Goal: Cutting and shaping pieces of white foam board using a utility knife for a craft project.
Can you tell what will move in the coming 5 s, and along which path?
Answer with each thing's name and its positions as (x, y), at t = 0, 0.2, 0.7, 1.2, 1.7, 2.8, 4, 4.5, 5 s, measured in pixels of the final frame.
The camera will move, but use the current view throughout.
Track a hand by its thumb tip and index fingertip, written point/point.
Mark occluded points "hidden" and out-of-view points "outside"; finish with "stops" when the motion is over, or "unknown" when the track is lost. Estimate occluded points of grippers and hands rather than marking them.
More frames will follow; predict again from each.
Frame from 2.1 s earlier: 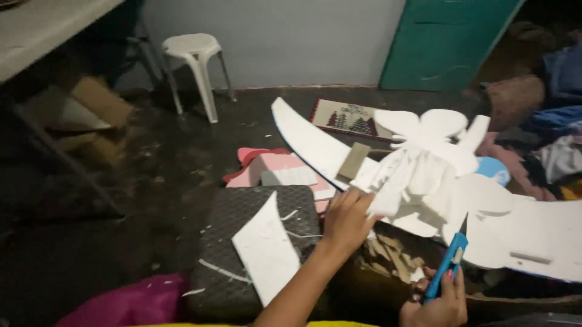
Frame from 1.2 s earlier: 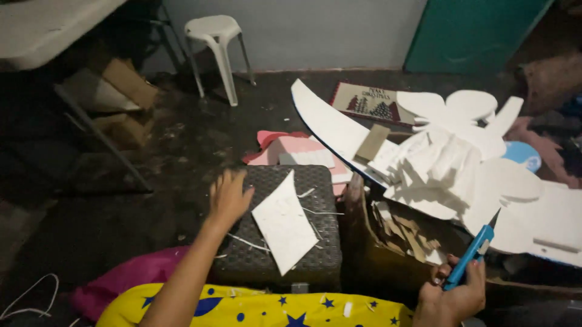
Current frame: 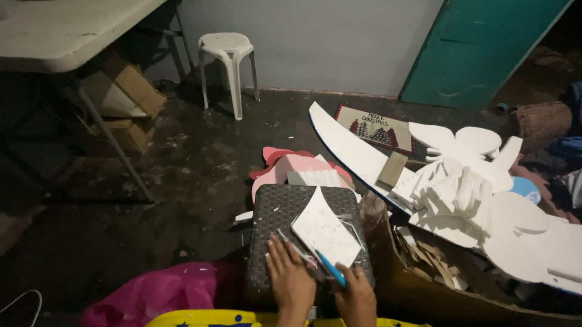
blue utility knife: (329, 267) (340, 256) (375, 230) (403, 223) (436, 222) (426, 227) (374, 224) (333, 232) (313, 220)
white foam board piece with curved pointed corner: (326, 232) (338, 223) (361, 196) (385, 193) (411, 180) (395, 186) (317, 228) (316, 226) (319, 223)
thin white foam strip: (296, 248) (314, 232) (342, 215) hidden hidden hidden hidden hidden hidden
left hand: (306, 265)/(285, 242) (322, 254)/(304, 227) (339, 238)/(317, 217) (368, 229)/(357, 224) (303, 225)/(284, 208) (385, 269)/(388, 268) (286, 225)/(282, 211) (300, 229)/(292, 218) (301, 227)/(294, 220)
right hand: (338, 289)/(337, 266) (349, 281)/(351, 255) (375, 249)/(374, 238) (393, 239)/(393, 239) (415, 230)/(417, 229) (410, 237)/(412, 246) (366, 238)/(362, 239) (342, 257)/(340, 229) (326, 242)/(320, 219)

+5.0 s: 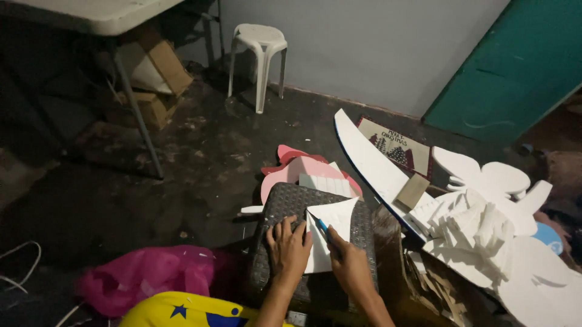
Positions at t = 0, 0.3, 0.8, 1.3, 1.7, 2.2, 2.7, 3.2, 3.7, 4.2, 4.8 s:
blue utility knife: (324, 228) (320, 225) (318, 224) (319, 228) (320, 233) (322, 240) (326, 248) (326, 251) (327, 256) (330, 261) (334, 269)
right hand: (333, 253)/(331, 229) (330, 248)/(327, 227) (330, 247)/(327, 227) (335, 254)/(327, 231) (332, 254)/(328, 237) (336, 264)/(330, 248) (342, 273)/(338, 255) (341, 275)/(334, 259) (343, 279)/(335, 264) (346, 288)/(339, 271) (355, 309)/(346, 279)

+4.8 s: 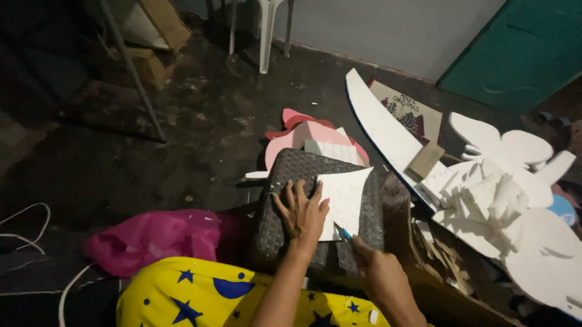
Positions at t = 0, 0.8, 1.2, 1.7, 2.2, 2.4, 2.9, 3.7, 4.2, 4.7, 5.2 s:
blue utility knife: (345, 234) (350, 249) (355, 258) (365, 203) (387, 208) (385, 210) (371, 205) (370, 223) (361, 246) stops
white foam board piece with curved pointed corner: (342, 202) (342, 202) (342, 202) (346, 204) (368, 198) (366, 201) (340, 221) stops
small triangular white foam piece: hidden hidden hidden hidden (339, 217) (340, 221) (329, 209) (314, 201) (318, 206) stops
left hand: (328, 202)/(321, 185) (329, 200)/(322, 183) (329, 200)/(321, 183) (333, 205)/(319, 192) (341, 208)/(336, 196) (342, 211)/(342, 199) (322, 204)/(317, 197) (326, 213)/(316, 210) (330, 215)/(322, 203) stops
right hand: (365, 273)/(356, 244) (365, 289)/(358, 257) (372, 294)/(363, 265) (359, 226)/(368, 220) (369, 216)/(372, 209) (369, 219)/(369, 214) (360, 220)/(363, 222) (371, 238)/(372, 217) (367, 258)/(364, 236) stops

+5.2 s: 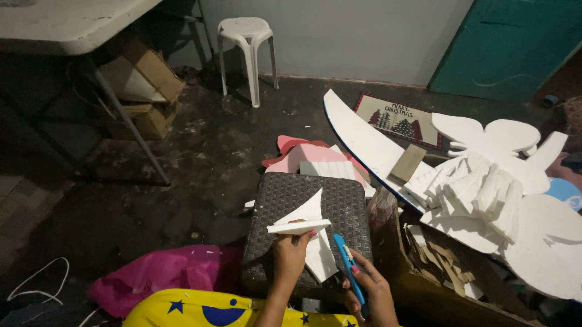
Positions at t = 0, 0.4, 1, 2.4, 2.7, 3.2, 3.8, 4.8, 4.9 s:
blue utility knife: (347, 263) (346, 260) (348, 256) (353, 259) (353, 260) (352, 261) (346, 261) (336, 255) (335, 258)
small triangular white foam piece: (299, 226) (300, 225) (305, 223) (310, 220) (311, 222) stops
left hand: (313, 235)/(305, 224) (313, 233)/(305, 223) (316, 232)/(310, 228) (320, 229)/(314, 224) (319, 231)/(318, 226) (321, 232)/(317, 225) (319, 232)/(318, 228) (320, 236)/(318, 223) (322, 234)/(322, 229)
right hand: (355, 271)/(349, 250) (352, 268)/(348, 248) (357, 269)/(352, 248) (363, 274)/(357, 251) (364, 278)/(359, 251) (361, 276)/(355, 251) (357, 274)/(351, 251) (345, 271)/(342, 248) (342, 270)/(342, 252)

